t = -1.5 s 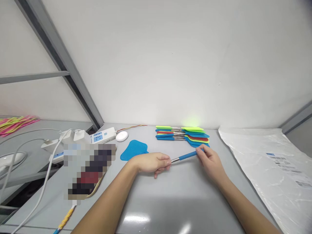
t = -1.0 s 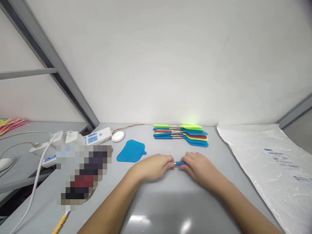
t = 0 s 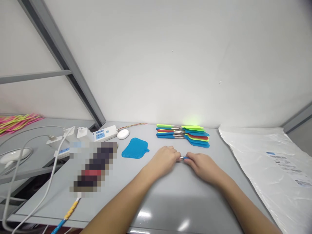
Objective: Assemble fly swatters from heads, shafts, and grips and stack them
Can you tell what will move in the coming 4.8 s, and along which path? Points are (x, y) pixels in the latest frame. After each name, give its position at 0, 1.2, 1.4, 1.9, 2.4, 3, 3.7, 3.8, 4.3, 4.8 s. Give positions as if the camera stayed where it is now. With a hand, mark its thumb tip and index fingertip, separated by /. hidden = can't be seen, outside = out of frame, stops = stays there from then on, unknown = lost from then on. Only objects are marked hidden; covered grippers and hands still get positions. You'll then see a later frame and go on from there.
blue mesh fly swatter head: (135, 149) (162, 156) (163, 157) (163, 154) (159, 153) (151, 153) (154, 159) (153, 158) (157, 160) (163, 154)
telescopic metal shaft with blue grip: (182, 158) (190, 158) (190, 159) (190, 158) (190, 157) (189, 159) (186, 159) (186, 159) (188, 158) (189, 157)
left hand: (182, 160)/(178, 162) (171, 160)/(171, 150) (171, 161)/(172, 152) (171, 159)/(172, 151) (172, 157)/(174, 155) (177, 160)/(175, 158) (157, 135)/(161, 139) (151, 134)/(154, 138) (164, 146)/(161, 147) (170, 163)/(169, 152)
right hand: (187, 158)/(191, 165) (192, 158)/(198, 163) (193, 159)/(199, 165) (192, 158)/(199, 164) (190, 158)/(197, 163) (189, 159)/(197, 165) (187, 160)/(194, 166) (187, 160)/(194, 165) (188, 159)/(195, 164) (189, 158)/(195, 160)

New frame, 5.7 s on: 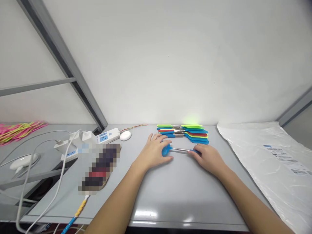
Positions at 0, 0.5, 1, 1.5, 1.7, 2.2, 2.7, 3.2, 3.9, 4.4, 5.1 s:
blue mesh fly swatter head: (165, 150) (163, 140) (163, 140) (163, 127) (157, 128) (157, 131) (158, 130) (161, 138) (155, 140) (155, 143) (154, 147)
telescopic metal shaft with blue grip: (189, 151) (191, 149) (192, 148) (192, 141) (186, 148) (182, 153) (183, 151) (187, 147) (186, 151) (184, 153) (184, 155)
left hand: (172, 157)/(173, 144) (165, 144)/(173, 144) (167, 144)/(174, 143) (178, 144)/(180, 145) (166, 133)/(171, 134) (166, 136)/(169, 137) (167, 136)/(171, 138) (185, 155)/(184, 163) (173, 148)/(174, 149) (174, 150)/(176, 152) (174, 155)/(174, 156)
right hand: (190, 150)/(195, 155) (191, 149)/(199, 156) (193, 148)/(201, 154) (193, 146)/(194, 147) (187, 151)/(187, 151) (183, 155)/(184, 162) (183, 153)/(182, 158) (190, 149)/(188, 150) (188, 151)/(187, 152) (185, 154)/(184, 154) (184, 155)/(185, 157)

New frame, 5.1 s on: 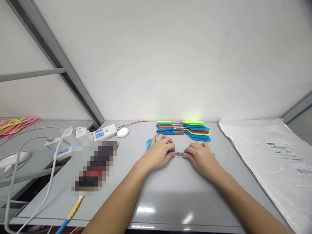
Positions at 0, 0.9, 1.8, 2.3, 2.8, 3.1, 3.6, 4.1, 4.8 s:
blue mesh fly swatter head: (153, 145) (144, 142) (134, 139) (133, 139) (133, 140) (125, 130) (118, 135) (104, 133) (100, 132)
telescopic metal shaft with blue grip: (184, 153) (184, 151) (184, 149) (183, 149) (184, 151) (182, 147) (180, 150) (178, 149) (174, 148)
left hand: (174, 153)/(174, 154) (170, 149)/(170, 152) (167, 145)/(165, 147) (176, 149)/(178, 151) (175, 150)/(177, 152) (165, 142)/(167, 145) (174, 149)/(177, 151) (177, 150)/(174, 150) (178, 149)/(175, 150)
right hand: (185, 153)/(185, 155) (186, 151)/(187, 154) (192, 149)/(192, 153) (188, 151)/(187, 152) (187, 151)/(186, 156) (187, 150)/(192, 156) (186, 152)/(189, 156) (187, 152)/(191, 156) (189, 151)/(192, 156)

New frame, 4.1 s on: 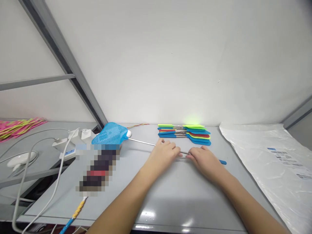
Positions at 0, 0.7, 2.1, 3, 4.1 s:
blue mesh fly swatter head: (110, 135) (106, 133) (85, 132) (81, 121) (43, 104)
telescopic metal shaft with blue grip: (179, 152) (175, 150) (169, 145) (180, 141) (161, 136)
left hand: (178, 152)/(175, 153) (180, 152)/(176, 153) (176, 145)/(172, 148) (178, 141)/(176, 141) (173, 138)/(172, 141)
right hand: (188, 154)/(192, 159) (190, 154)/(193, 159) (201, 150)/(200, 154) (204, 147)/(212, 153) (197, 148)/(204, 153)

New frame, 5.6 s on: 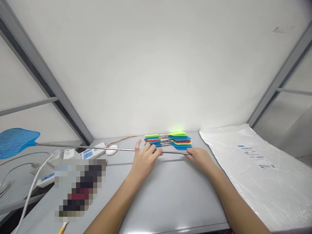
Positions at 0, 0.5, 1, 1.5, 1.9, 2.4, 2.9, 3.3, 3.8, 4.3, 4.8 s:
blue mesh fly swatter head: (15, 142) (12, 147) (37, 159) (43, 158) (30, 161) (51, 159) (48, 159) (59, 161) (78, 154) (90, 161) (100, 159)
telescopic metal shaft with blue grip: (136, 150) (137, 148) (157, 152) (159, 151) (160, 151) (162, 147) (163, 148) (165, 150) (171, 147) (173, 150) (177, 150)
left hand: (158, 151)/(157, 153) (152, 148)/(151, 149) (161, 153)/(161, 151) (156, 151)/(158, 148) (157, 151)/(157, 150) (151, 149)/(153, 145) (150, 148)/(151, 148) (155, 151)/(157, 151) (146, 149)/(150, 149) (152, 152)/(153, 151) (153, 153)/(155, 154)
right hand: (187, 154)/(192, 158) (187, 149)/(189, 152) (172, 153)/(168, 150) (179, 151)/(174, 148) (180, 151)/(176, 149) (186, 147)/(184, 145) (187, 147)/(183, 147) (184, 150)/(181, 151) (186, 147)/(184, 148) (183, 149)/(181, 150) (182, 150)/(181, 151)

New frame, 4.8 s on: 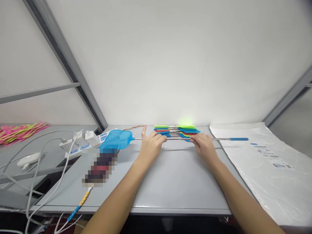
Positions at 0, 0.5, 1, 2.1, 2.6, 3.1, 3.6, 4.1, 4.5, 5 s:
blue mesh fly swatter head: (117, 140) (120, 135) (123, 136) (115, 140) (121, 139) (121, 139) (121, 136) (121, 135) (117, 134) (114, 137)
right hand: (192, 139)/(190, 141) (193, 139)/(191, 140) (191, 140)/(190, 141) (192, 140)/(191, 141) (191, 141)/(190, 142) (191, 140)/(189, 142) (190, 141)/(188, 142) (190, 141)/(188, 141) (189, 141)/(187, 141) (186, 142)/(184, 142)

